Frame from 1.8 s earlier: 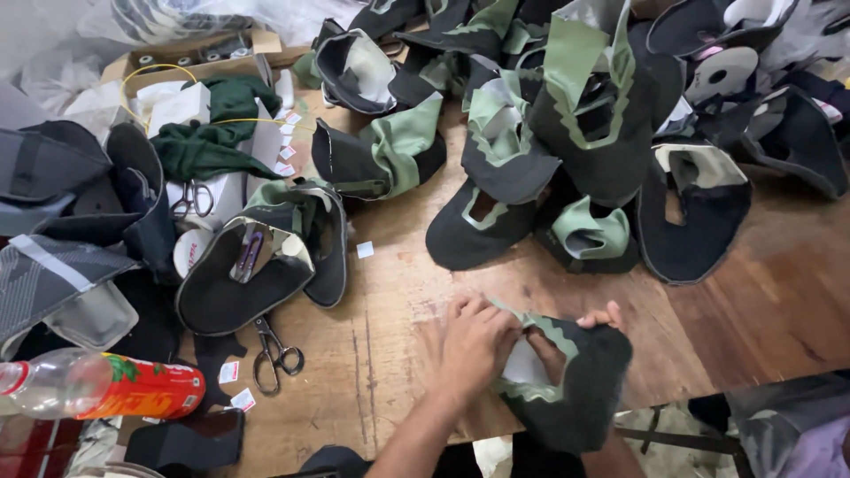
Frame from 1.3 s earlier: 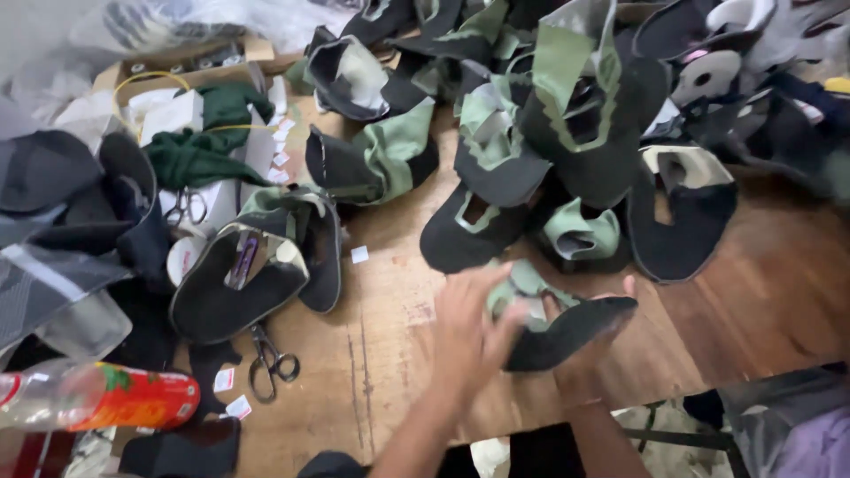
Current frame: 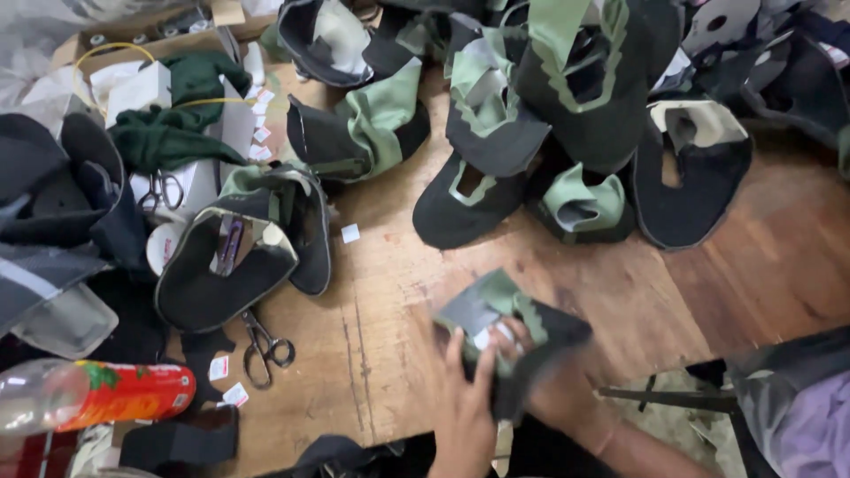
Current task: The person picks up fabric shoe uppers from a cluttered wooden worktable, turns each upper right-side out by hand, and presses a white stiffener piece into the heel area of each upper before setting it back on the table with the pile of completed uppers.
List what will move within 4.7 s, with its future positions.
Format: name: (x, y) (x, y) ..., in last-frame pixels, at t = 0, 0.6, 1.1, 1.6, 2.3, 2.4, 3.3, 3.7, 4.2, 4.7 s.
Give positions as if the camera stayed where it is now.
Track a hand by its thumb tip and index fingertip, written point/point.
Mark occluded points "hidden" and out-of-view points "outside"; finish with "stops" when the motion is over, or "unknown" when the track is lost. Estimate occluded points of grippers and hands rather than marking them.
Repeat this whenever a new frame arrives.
black shoe upper with green trim: (515, 339) (544, 373) (546, 370) (553, 367) (496, 312) (535, 331) (447, 270) (466, 279) (464, 286) (459, 281)
left hand: (477, 386)/(488, 336) (485, 294)/(519, 274) (512, 293)/(499, 286) (516, 269)/(498, 265) (417, 333)/(413, 322) (493, 433)/(494, 414) (474, 275)/(472, 272) (484, 301)/(484, 297) (480, 314)/(480, 303) (464, 321)/(464, 312)
right hand: (507, 377)/(497, 333) (504, 373)/(496, 336) (511, 362)/(499, 336) (511, 346)/(501, 321) (497, 337)/(487, 303) (494, 328)/(484, 304) (470, 350)/(474, 311) (475, 346)/(478, 323) (475, 353)/(482, 325) (467, 342)/(478, 329)

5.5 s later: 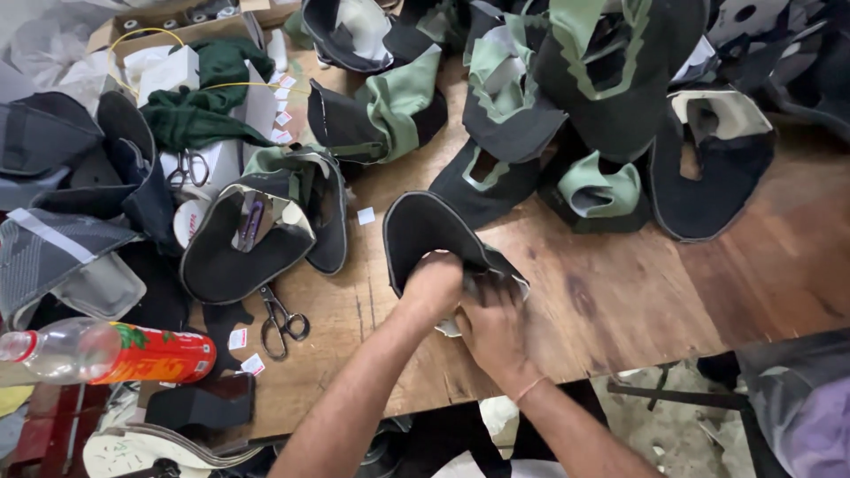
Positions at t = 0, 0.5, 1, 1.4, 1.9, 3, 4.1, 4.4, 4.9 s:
black shoe upper with green trim: (445, 252) (441, 254) (450, 267) (454, 269) (458, 266) (455, 282) (478, 315) (477, 318) (459, 309)
left hand: (454, 286)/(454, 276) (471, 289)/(452, 285) (472, 282)/(468, 285) (475, 277)/(470, 281) (470, 283)/(472, 282) (473, 314)/(466, 299) (501, 364)/(489, 301) (488, 381)/(487, 311) (476, 351)/(471, 302)
right hand: (460, 312)/(461, 291) (457, 324)/(470, 300) (461, 325)/(471, 299) (459, 331)/(471, 303) (472, 331)/(476, 309) (477, 323)/(482, 295) (521, 347)/(536, 329) (455, 358)/(454, 305) (450, 379)/(455, 313)

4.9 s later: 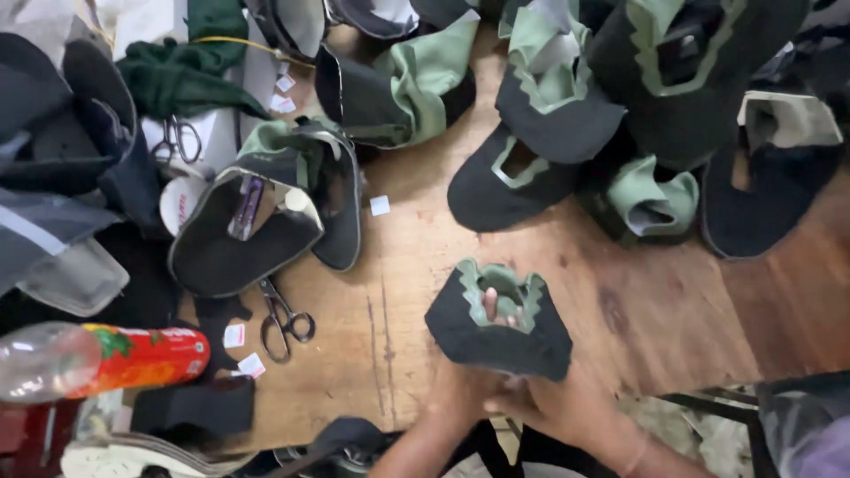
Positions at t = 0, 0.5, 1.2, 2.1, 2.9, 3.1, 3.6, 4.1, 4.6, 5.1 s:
black shoe upper with green trim: (501, 323) (505, 321) (521, 297) (536, 268) (533, 268) (518, 259) (525, 265) (519, 269) (527, 272) (527, 272)
left hand: (513, 366)/(515, 317) (539, 383)/(521, 323) (553, 326)/(521, 290) (512, 275)/(501, 275) (511, 286)/(503, 271) (498, 272)/(487, 260) (506, 272)/(493, 262) (506, 282)/(509, 267) (520, 288)/(505, 286) (517, 280)/(506, 274)
right hand: (490, 402)/(498, 329) (541, 394)/(540, 362) (571, 395)/(556, 373) (539, 314)/(535, 288) (534, 314)/(536, 284) (523, 307)/(529, 283) (536, 322)/(523, 294) (529, 334)/(516, 302) (541, 336)/(524, 311) (537, 337)/(522, 301)

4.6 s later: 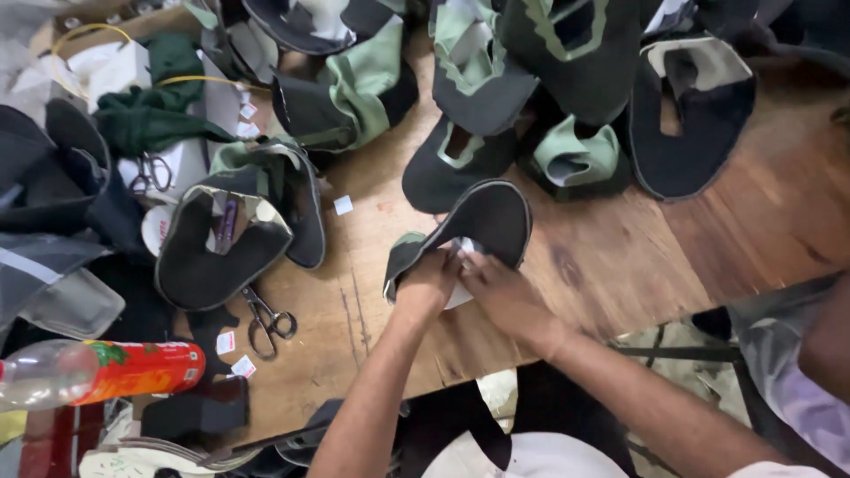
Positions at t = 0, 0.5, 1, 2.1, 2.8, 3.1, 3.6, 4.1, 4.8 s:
black shoe upper with green trim: (465, 239) (464, 239) (468, 244) (471, 231) (466, 232) (471, 235) (443, 253) (473, 268) (436, 275)
left hand: (461, 254)/(452, 258) (457, 248)/(452, 247) (465, 271)/(460, 262) (483, 292)/(473, 257) (488, 305)/(464, 271) (495, 314)/(469, 289) (398, 291)/(392, 255) (420, 310)/(419, 282) (438, 290)/(444, 279)
right hand: (483, 294)/(466, 275) (478, 295)/(459, 263) (500, 270)/(488, 254) (507, 241)/(488, 246) (481, 280)/(469, 256) (493, 276)/(470, 261) (438, 330)/(435, 276) (449, 313)/(444, 275) (486, 281)/(477, 273)

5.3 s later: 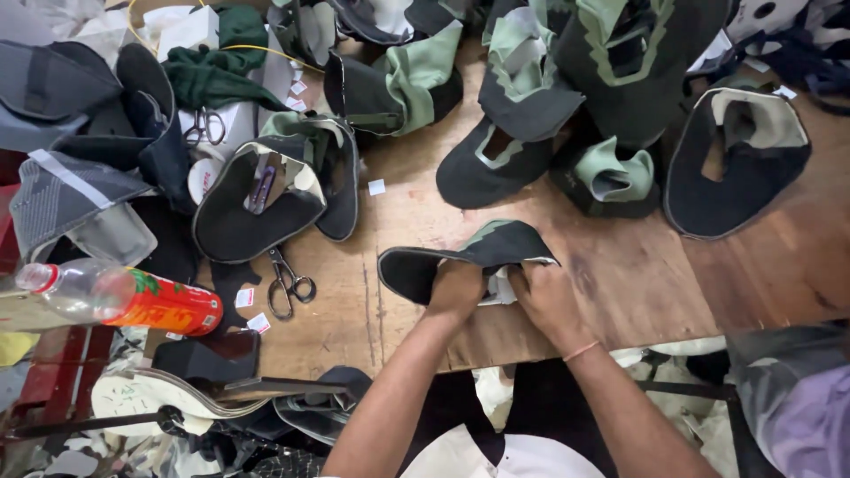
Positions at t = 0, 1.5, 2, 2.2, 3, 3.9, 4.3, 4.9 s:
black shoe upper with green trim: (471, 262) (476, 264) (469, 270) (462, 275) (460, 269) (459, 274) (466, 258) (458, 269)
left hand: (480, 274)/(479, 267) (478, 271)/(483, 250) (484, 283)/(484, 255) (486, 278)/(485, 254) (473, 283)/(480, 254) (464, 265)/(467, 250) (471, 268)/(474, 251) (463, 264)/(458, 250)
right hand: (512, 272)/(517, 268) (508, 274)/(506, 260) (513, 277)/(508, 270) (500, 291)/(495, 287) (491, 341)/(501, 287) (493, 293)/(493, 289) (497, 303)/(494, 285) (479, 297)/(480, 272)

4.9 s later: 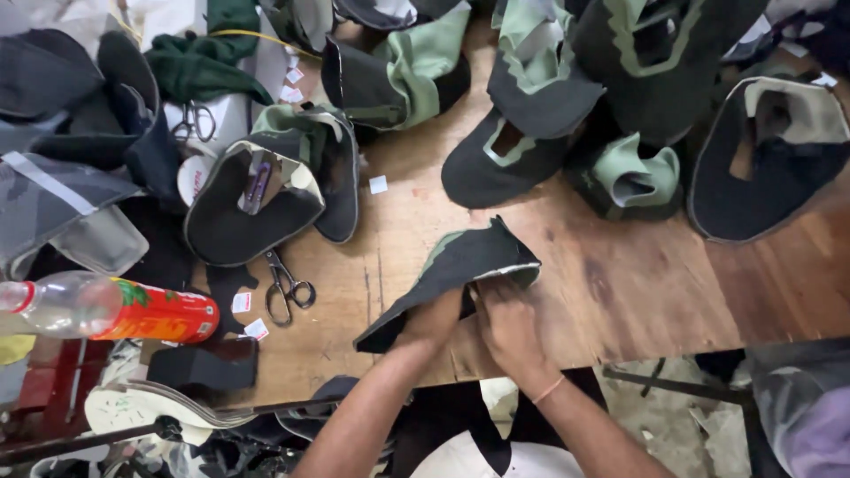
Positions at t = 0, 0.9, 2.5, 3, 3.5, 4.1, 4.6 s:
black shoe upper with green trim: (458, 272) (454, 267) (503, 354) hidden hidden hidden hidden
black shoe upper with green trim: (498, 159) (498, 159) (498, 159) (498, 159) (541, 214) (518, 259) (481, 290)
left hand: (463, 267)/(457, 250) (468, 310)/(456, 289) (483, 425)/(486, 402) unknown
right hand: (480, 303)/(481, 277) (480, 288)/(474, 273) (530, 282)/(528, 236) (518, 218)/(518, 178) (541, 160)/(539, 159) (602, 255)/(573, 231) (543, 288)/(552, 251)

